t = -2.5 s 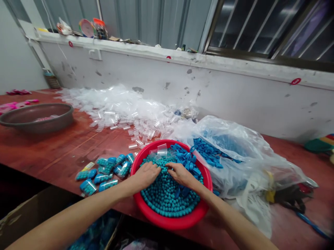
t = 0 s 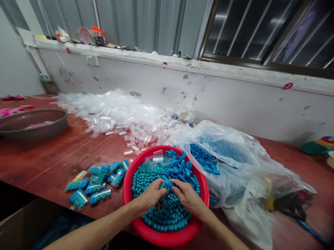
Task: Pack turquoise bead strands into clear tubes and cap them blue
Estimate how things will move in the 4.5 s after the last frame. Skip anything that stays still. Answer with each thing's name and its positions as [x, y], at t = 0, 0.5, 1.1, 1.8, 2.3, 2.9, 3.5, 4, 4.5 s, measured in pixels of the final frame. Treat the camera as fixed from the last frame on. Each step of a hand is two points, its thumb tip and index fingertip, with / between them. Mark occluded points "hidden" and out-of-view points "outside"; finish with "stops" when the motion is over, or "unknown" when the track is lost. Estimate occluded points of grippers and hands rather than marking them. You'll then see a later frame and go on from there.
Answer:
clear packet of turquoise beads: [166, 188] [166, 187] [167, 188] [164, 190] [161, 188] [165, 188] [160, 190] [108, 169] [114, 171]
left hand: [168, 191]/[168, 188] [170, 191]/[171, 182] [172, 192]/[172, 183] [168, 188]/[168, 180] [165, 187]/[165, 184] [167, 190]/[168, 178] [164, 190]/[166, 190] [133, 164]/[132, 162] [151, 168]/[154, 160]
right hand: [172, 188]/[166, 181] [174, 185]/[168, 179] [177, 189]/[169, 184] [172, 193]/[166, 181] [169, 195]/[161, 183] [164, 199]/[163, 183] [154, 218]/[160, 183] [157, 185]/[156, 177] [171, 191]/[169, 185]

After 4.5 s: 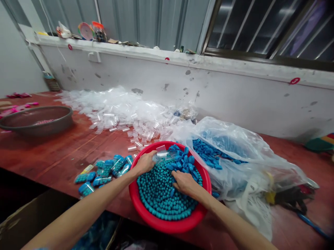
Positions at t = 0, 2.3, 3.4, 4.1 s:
clear packet of turquoise beads: [157, 158] [176, 182] [174, 179] [172, 178]
left hand: [155, 162]/[158, 155] [183, 181]/[181, 182] [178, 179]/[176, 178] [176, 178]/[174, 170]
right hand: [174, 184]/[173, 178] [188, 166]/[184, 165] [181, 174]/[175, 168] [178, 174]/[173, 174]

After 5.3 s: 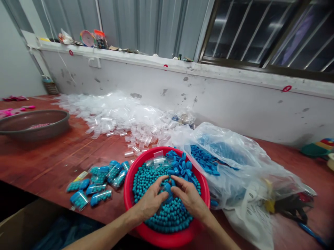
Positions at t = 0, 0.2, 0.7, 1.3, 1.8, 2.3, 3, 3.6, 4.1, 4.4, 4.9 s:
clear packet of turquoise beads: [166, 188] [165, 189] [167, 189] [168, 189] [167, 192] [156, 184] hidden hidden hidden hidden hidden
left hand: [168, 191]/[169, 177] [170, 192]/[171, 178] [171, 191]/[172, 178] [172, 192]/[173, 179] [172, 193]/[172, 186] [155, 183]/[158, 177] [157, 167]/[162, 167] [153, 193]/[157, 189] unknown
right hand: [171, 190]/[168, 175] [159, 213]/[167, 173] [160, 208]/[170, 177] [162, 206]/[167, 180] [161, 209]/[166, 181] [159, 207]/[164, 176] [169, 201]/[166, 200] [179, 186]/[183, 187] [187, 174]/[181, 175] [186, 175]/[181, 170] [177, 178]/[170, 174]

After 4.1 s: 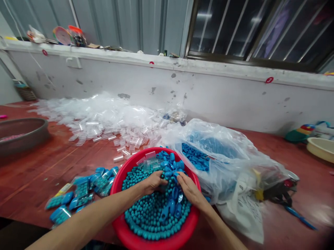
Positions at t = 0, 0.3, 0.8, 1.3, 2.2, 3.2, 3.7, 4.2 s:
clear packet of turquoise beads: hidden [163, 181] [161, 185] [156, 190] [156, 193] [96, 181] stops
clear packet of turquoise beads: hidden hidden hidden hidden hidden hidden [149, 165] [161, 188]
right hand: [177, 175]/[172, 176] [176, 175]/[172, 171] [167, 181]/[160, 177] [162, 188]/[156, 189] [151, 221]/[155, 183] [165, 192]/[164, 192] [167, 197]/[166, 193] [171, 190]/[168, 188]

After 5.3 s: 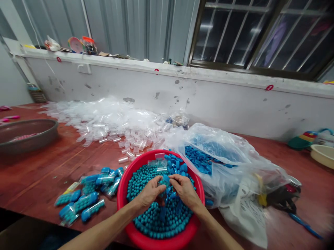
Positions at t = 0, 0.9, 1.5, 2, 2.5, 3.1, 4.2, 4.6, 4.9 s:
clear packet of turquoise beads: [164, 185] [163, 191] [161, 192] [117, 174] [105, 180] stops
left hand: [169, 186]/[168, 181] [167, 192]/[167, 186] [166, 188]/[166, 186] [125, 180]/[128, 175] [162, 168]/[165, 166] [160, 190]/[160, 189] [172, 186]/[169, 186] [169, 190]/[168, 183] [168, 190]/[167, 187]
right hand: [170, 179]/[165, 179] [168, 185]/[164, 180] [155, 208]/[157, 183] [160, 214]/[156, 201] [161, 197]/[157, 196] [172, 191]/[172, 188] [172, 187]/[165, 180] [169, 185]/[164, 184] [169, 193]/[163, 196]

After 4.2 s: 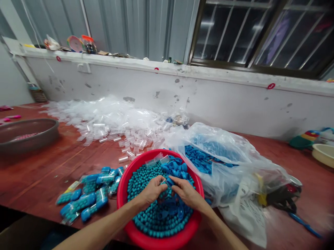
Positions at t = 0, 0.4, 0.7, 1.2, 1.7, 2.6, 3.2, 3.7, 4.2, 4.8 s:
clear packet of turquoise beads: [165, 187] [164, 189] [162, 191] [161, 188] [160, 189] [110, 178] stops
clear packet of turquoise beads: hidden hidden hidden hidden hidden hidden hidden [157, 190] [157, 193] [157, 210]
left hand: [171, 186]/[168, 185] [169, 189]/[168, 182] [168, 190]/[166, 186] [166, 188]/[165, 181] [165, 188]/[166, 183] [142, 168]/[144, 165] [146, 185]/[147, 181] [156, 189]/[156, 183] [155, 194]/[159, 188] [153, 215]/[158, 207]
right hand: [172, 186]/[165, 179] [169, 184]/[164, 184] [168, 192]/[163, 195] [167, 185]/[166, 173] [156, 206]/[160, 180] [163, 220]/[160, 202] [173, 204]/[170, 198] [168, 196]/[167, 195] [167, 201]/[167, 202] [170, 217]/[166, 219]

